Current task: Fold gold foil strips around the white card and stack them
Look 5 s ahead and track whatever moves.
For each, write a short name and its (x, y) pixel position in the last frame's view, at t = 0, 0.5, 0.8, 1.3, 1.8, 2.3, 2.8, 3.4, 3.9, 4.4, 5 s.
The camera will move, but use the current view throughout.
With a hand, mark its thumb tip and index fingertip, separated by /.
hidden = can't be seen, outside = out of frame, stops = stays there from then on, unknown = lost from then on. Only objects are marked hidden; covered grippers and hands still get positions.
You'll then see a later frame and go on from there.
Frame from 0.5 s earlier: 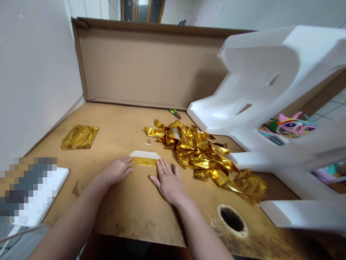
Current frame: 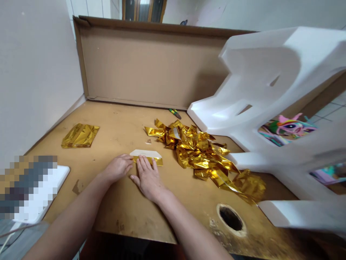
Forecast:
left hand: (131, 165)/(134, 167) (130, 164)/(135, 159) (130, 162)/(134, 162) (129, 159)/(131, 163) (127, 159)/(132, 161) (129, 157)/(134, 157) (130, 158)/(134, 154) (125, 155)/(126, 150) (131, 160)/(133, 162) (131, 161)/(133, 162) (133, 162)/(133, 162)
right hand: (131, 173)/(136, 159) (133, 173)/(137, 159) (133, 173)/(136, 160) (137, 171)/(140, 160) (137, 171)/(138, 162) (133, 175)/(134, 163) (131, 178)/(132, 161) stops

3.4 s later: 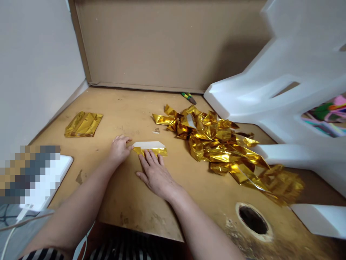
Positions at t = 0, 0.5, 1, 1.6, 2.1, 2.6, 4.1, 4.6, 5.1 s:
left hand: (131, 145)/(132, 140) (137, 151)/(139, 153) (138, 152)/(140, 153) (139, 153)/(140, 153) (140, 152)/(140, 152) (138, 151)/(139, 152) (153, 170)/(155, 160) (153, 173)/(158, 157) (153, 173)/(157, 158)
right hand: (136, 172)/(138, 155) (136, 172)/(139, 154) (136, 171)/(139, 154) (137, 170)/(140, 154) (136, 170)/(140, 155) (155, 168)/(151, 156) (165, 157)/(158, 156) (162, 152)/(159, 150) (157, 151)/(160, 144)

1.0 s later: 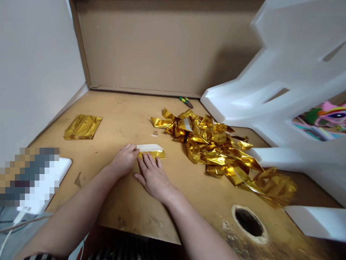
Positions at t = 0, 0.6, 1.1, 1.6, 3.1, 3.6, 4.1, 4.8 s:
left hand: (136, 155)/(138, 155) (137, 156)/(138, 155) (138, 155)/(139, 154) (136, 153)/(138, 155) (150, 172)/(153, 162) (151, 175)/(156, 160) (151, 176)/(155, 161) (151, 176)/(154, 163)
right hand: (134, 173)/(138, 157) (135, 173)/(138, 156) (135, 173)/(139, 158) (153, 170)/(149, 158) (163, 160)/(156, 158) (160, 155)/(157, 153) (155, 154)/(158, 147) (164, 151)/(163, 144)

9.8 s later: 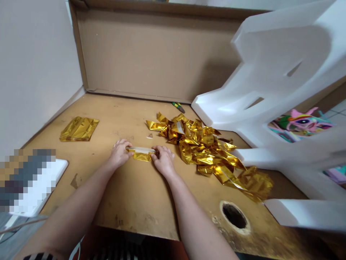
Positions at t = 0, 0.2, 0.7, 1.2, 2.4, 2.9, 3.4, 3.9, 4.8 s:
left hand: (131, 153)/(133, 148) (131, 152)/(133, 149) (130, 152)/(135, 151) (142, 160)/(146, 157) (136, 155)/(137, 157) (142, 160)/(144, 156) (142, 160)/(147, 157) (139, 158)/(141, 156) (132, 151)/(129, 154)
right hand: (153, 154)/(151, 150) (153, 152)/(151, 152) (153, 154)/(147, 152) (145, 159)/(141, 155) (150, 159)/(149, 153) (149, 159)/(149, 154) (145, 162)/(139, 148) (145, 160)/(142, 150) (153, 154)/(149, 154)

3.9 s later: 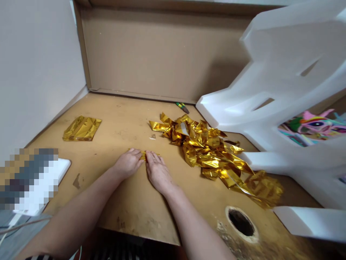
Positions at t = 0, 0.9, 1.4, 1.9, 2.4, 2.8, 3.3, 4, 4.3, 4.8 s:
left hand: (142, 159)/(144, 157) (134, 152)/(132, 154) (131, 152)/(131, 151) (131, 155)/(131, 153) (136, 155)/(137, 157) (140, 155)/(142, 158) (142, 152)/(143, 155) (136, 148)/(138, 151) (134, 146)/(134, 149) (133, 146)/(133, 147)
right hand: (148, 162)/(145, 151) (156, 156)/(151, 155) (156, 157)/(155, 157) (156, 160)/(156, 162) (152, 157)/(151, 161) (145, 157)/(143, 159) (145, 152)/(144, 157) (153, 148)/(154, 152) (157, 146)/(159, 149) (155, 147)/(156, 151)

